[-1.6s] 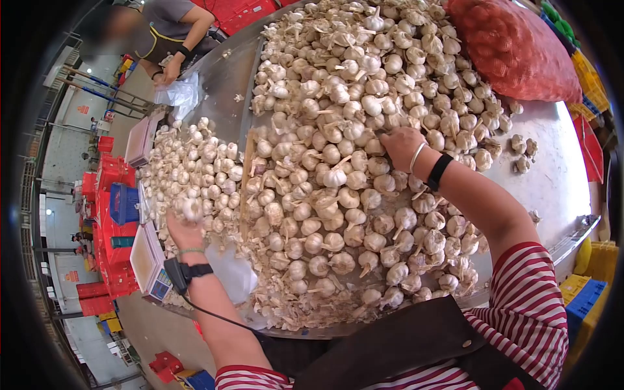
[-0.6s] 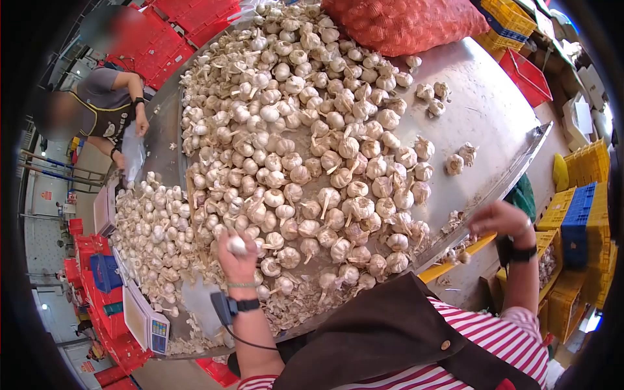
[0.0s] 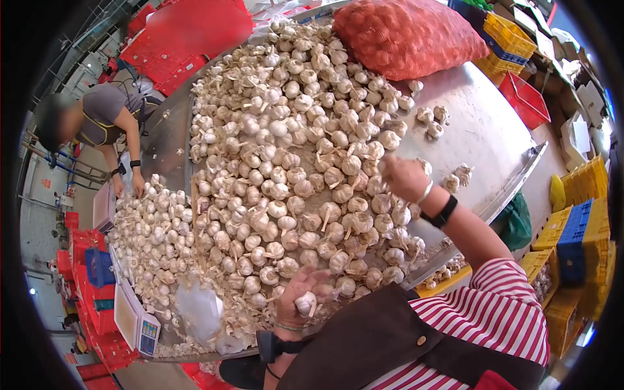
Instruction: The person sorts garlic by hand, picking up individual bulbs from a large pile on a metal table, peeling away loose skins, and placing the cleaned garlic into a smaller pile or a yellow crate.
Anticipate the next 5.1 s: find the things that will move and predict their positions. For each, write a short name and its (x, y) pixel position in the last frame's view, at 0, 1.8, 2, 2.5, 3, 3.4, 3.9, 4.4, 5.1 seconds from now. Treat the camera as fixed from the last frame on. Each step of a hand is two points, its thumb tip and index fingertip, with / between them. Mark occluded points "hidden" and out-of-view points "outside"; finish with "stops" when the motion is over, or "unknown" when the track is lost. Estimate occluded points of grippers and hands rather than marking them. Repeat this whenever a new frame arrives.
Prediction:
papery garlic bulb: hidden hidden hidden (328, 179) (366, 175) hidden hidden hidden hidden
white garlic bulb: hidden hidden hidden hidden (277, 212) (284, 227) (294, 248) (313, 262) (305, 328)
handful of garlic bulbs: hidden hidden hidden hidden hidden hidden (366, 165) (429, 182) (309, 307)
left hand: (301, 283)/(313, 268) (133, 273)/(141, 270) (196, 249)/(197, 244) (312, 260)/(308, 243) (277, 213)/(272, 207) (280, 212)/(273, 201) (297, 250)/(291, 240) (318, 271)/(308, 255) (289, 294)/(314, 285)
right hand: (388, 182)/(385, 169) (383, 224)/(373, 202) (394, 215)/(391, 199) (339, 202)/(334, 199) (379, 183)/(361, 159) (399, 165)/(395, 163) (371, 171)/(373, 166) (444, 176)/(421, 157) (299, 319)/(281, 293)

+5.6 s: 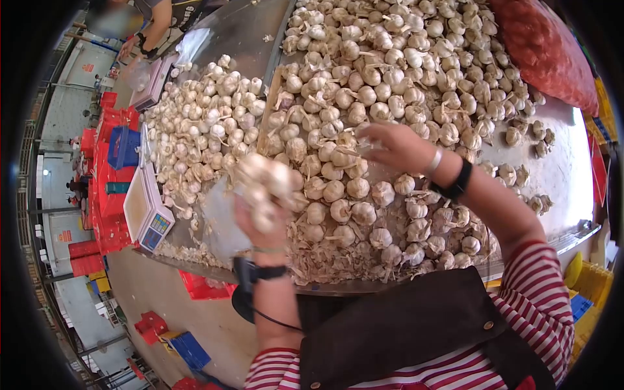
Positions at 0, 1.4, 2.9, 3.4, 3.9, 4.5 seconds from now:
handful of garlic bulbs: hidden (422, 250) (424, 296) (371, 269) hidden hidden
garlic bulb: hidden hidden (516, 227) (375, 244) hidden hidden
left hand: (237, 190)/(258, 170) (431, 250)/(435, 243) (407, 257)/(446, 267) (328, 256)/(377, 223) (379, 210)/(378, 193) (450, 222)/(452, 213)
right hand: (366, 156)/(362, 139) (521, 239)/(523, 228) (508, 241)/(512, 213) (455, 238)/(451, 220) (467, 238)/(465, 224) (517, 277)/(522, 261)

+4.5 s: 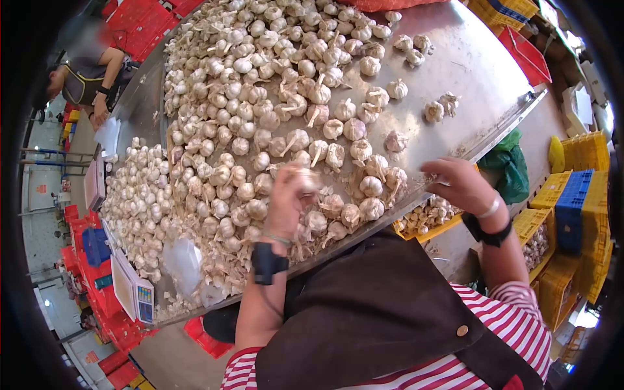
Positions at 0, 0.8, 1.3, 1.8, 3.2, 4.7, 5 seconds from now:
pair of garlic bulbs: (306, 182) (318, 221) (266, 281) (303, 273) hidden hidden hidden
papery garlic bulb: hidden hidden (351, 151) (302, 221) hidden hidden hidden
white garlic bulb: hidden hidden hidden hidden hidden (161, 247) (237, 220)
left hand: (301, 177)/(307, 167) (318, 229)/(316, 211) (242, 283)/(260, 247) (263, 254)/(304, 241) (148, 224)/(145, 225) (162, 257)/(161, 230) (252, 227)/(241, 204)
right hand: (431, 189)/(424, 169) (450, 146)/(418, 132) (357, 161)/(358, 150) (318, 239)/(293, 214) (413, 154)/(420, 151) (419, 150)/(421, 152) (398, 158)/(395, 152)

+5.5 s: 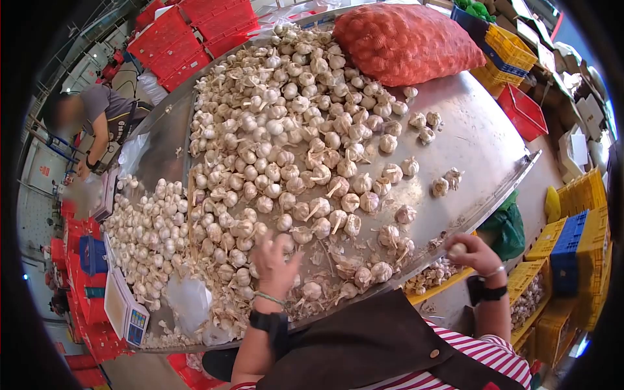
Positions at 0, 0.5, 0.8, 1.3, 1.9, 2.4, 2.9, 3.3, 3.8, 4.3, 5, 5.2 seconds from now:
white garlic bulb: (283, 248) (263, 246) (261, 244) (265, 238) (246, 235) (240, 238) (241, 239) (243, 255) (242, 256) (243, 295) (272, 274) hidden
brownish garlic bulb: hidden hidden hidden hidden hidden hidden hidden hidden hidden (323, 173) (368, 168) (450, 247)
left hand: (299, 256)/(282, 235) (277, 244)/(249, 230) (274, 242)/(248, 229) (280, 238)/(262, 222) (253, 229)/(250, 231) (246, 231)/(244, 231) (246, 230)/(244, 233) (250, 249)/(246, 249) (250, 247)/(245, 250) (232, 288)/(235, 288) (284, 271)/(279, 263) (326, 242)/(327, 222)
right hand: (450, 258)/(446, 250) (346, 160)/(334, 148) (331, 153)/(326, 144) (326, 238)/(317, 228) (397, 93)/(412, 88) (341, 113)/(361, 104) (294, 213)/(289, 188) (413, 127)/(423, 114) (311, 204)/(317, 172) (320, 178)/(320, 168) (369, 177)/(360, 159) (456, 256)/(444, 236)

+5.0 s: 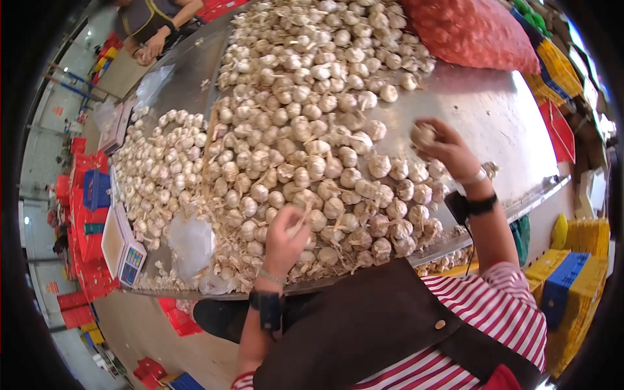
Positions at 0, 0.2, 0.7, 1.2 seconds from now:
brownish garlic bulb: (423, 135) (481, 240) hidden hidden
large garlic bulb: (399, 169) (399, 169) (424, 175) (463, 191)
left hand: (308, 227)/(304, 217) (360, 203)/(364, 181) (357, 216)/(357, 197) (338, 212)/(339, 204)
right hand: (423, 144)/(416, 123) (485, 251)/(478, 227) (418, 181)/(415, 167) (479, 196)/(456, 159)

